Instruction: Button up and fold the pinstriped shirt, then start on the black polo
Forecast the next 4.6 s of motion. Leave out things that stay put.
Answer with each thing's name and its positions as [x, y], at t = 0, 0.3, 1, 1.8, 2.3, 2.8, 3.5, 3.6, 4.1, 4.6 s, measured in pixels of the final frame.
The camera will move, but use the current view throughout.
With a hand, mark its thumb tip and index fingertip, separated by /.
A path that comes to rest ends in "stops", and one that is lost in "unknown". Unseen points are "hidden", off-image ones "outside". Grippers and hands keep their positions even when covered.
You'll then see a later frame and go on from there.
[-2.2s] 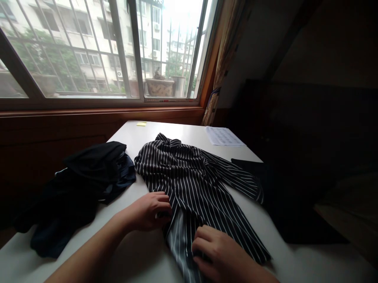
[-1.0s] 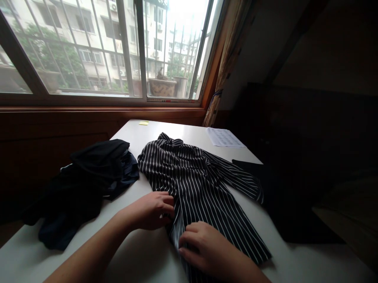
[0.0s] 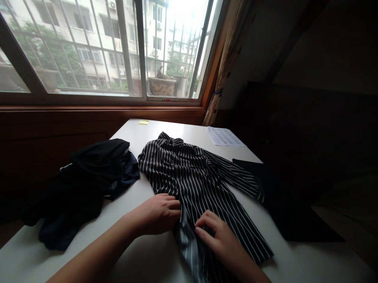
left hand: [177, 222]/[174, 222] [179, 215]/[180, 216] [183, 218]/[184, 218] [186, 219]/[177, 226] [186, 221]/[181, 225] [187, 222]/[191, 216] [184, 222]/[186, 219] [184, 222]/[186, 220] [184, 221]/[185, 221] [183, 222]/[185, 222]
right hand: [198, 229]/[196, 233] [205, 216]/[204, 222] [197, 213]/[194, 215] [196, 216]/[192, 216] [193, 221]/[189, 218] [193, 223]/[188, 220] [197, 213]/[194, 215] [194, 215]/[191, 218] stops

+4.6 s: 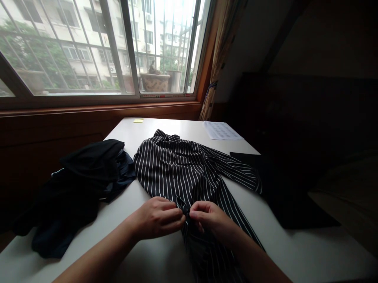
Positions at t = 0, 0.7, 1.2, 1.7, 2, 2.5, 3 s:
black pinstriped shirt: [191, 185] [190, 185] [195, 184] [198, 182] [198, 182] [198, 179] [199, 178]
left hand: [181, 220]/[182, 220] [177, 209]/[181, 209] [183, 215]/[181, 215] [201, 230]/[192, 211] [202, 224]/[193, 214] [213, 221]/[202, 205] [195, 204]/[196, 203]
right hand: [191, 214]/[191, 218] [198, 239]/[196, 229] [232, 195]/[233, 193] [229, 182]/[230, 176] [226, 183]/[227, 176] [232, 176]/[233, 172] [235, 171]/[235, 171]

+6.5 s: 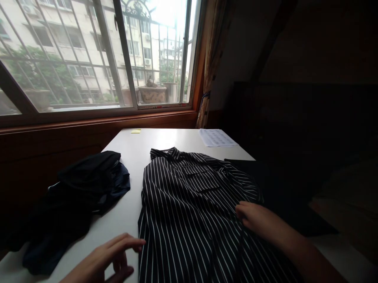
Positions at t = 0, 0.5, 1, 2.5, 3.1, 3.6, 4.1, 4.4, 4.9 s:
black pinstriped shirt: [198, 210] [202, 210] [205, 202] [199, 205] [199, 206] [199, 206] [192, 207] [194, 206] [195, 205]
right hand: [247, 218]/[241, 222] [176, 196]/[174, 182] [187, 180]/[185, 181] [177, 195]/[173, 194] [178, 195]/[173, 194] [177, 195]/[172, 190] [157, 236]/[148, 220] [164, 205]/[157, 198] [190, 174]/[177, 175]

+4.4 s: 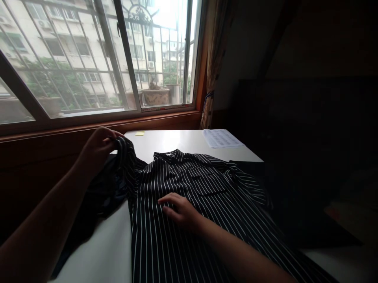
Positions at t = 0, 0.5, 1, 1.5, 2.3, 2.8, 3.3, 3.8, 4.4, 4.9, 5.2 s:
left hand: [123, 142]/[116, 139] [165, 182]/[169, 180] [165, 198]/[171, 189] [172, 197]/[176, 188] [163, 189]/[162, 189] [162, 192]/[162, 193] [168, 195]/[167, 194] [168, 197]/[168, 194] [169, 195]/[169, 196] stops
right hand: [165, 209]/[159, 202] [192, 177]/[179, 178] [189, 177]/[179, 178] [182, 184]/[169, 191] [177, 193]/[178, 188] [177, 191]/[176, 195] [174, 197]/[171, 200] [176, 195]/[174, 191] [175, 195]/[173, 191] [174, 197]/[172, 193] [174, 198]/[171, 195]

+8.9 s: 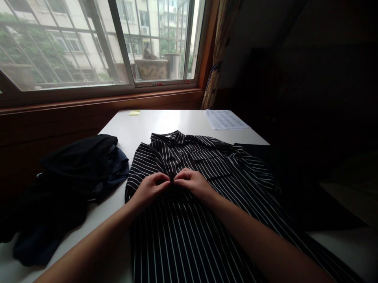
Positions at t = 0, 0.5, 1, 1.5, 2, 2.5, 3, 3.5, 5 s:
left hand: [171, 183]/[171, 183] [171, 184]/[172, 183] [171, 187]/[172, 187] [171, 188]/[171, 189] [170, 190]/[171, 187] [171, 192]/[173, 185] [173, 188]/[173, 183] [170, 186]/[171, 185] [169, 190]/[174, 186]

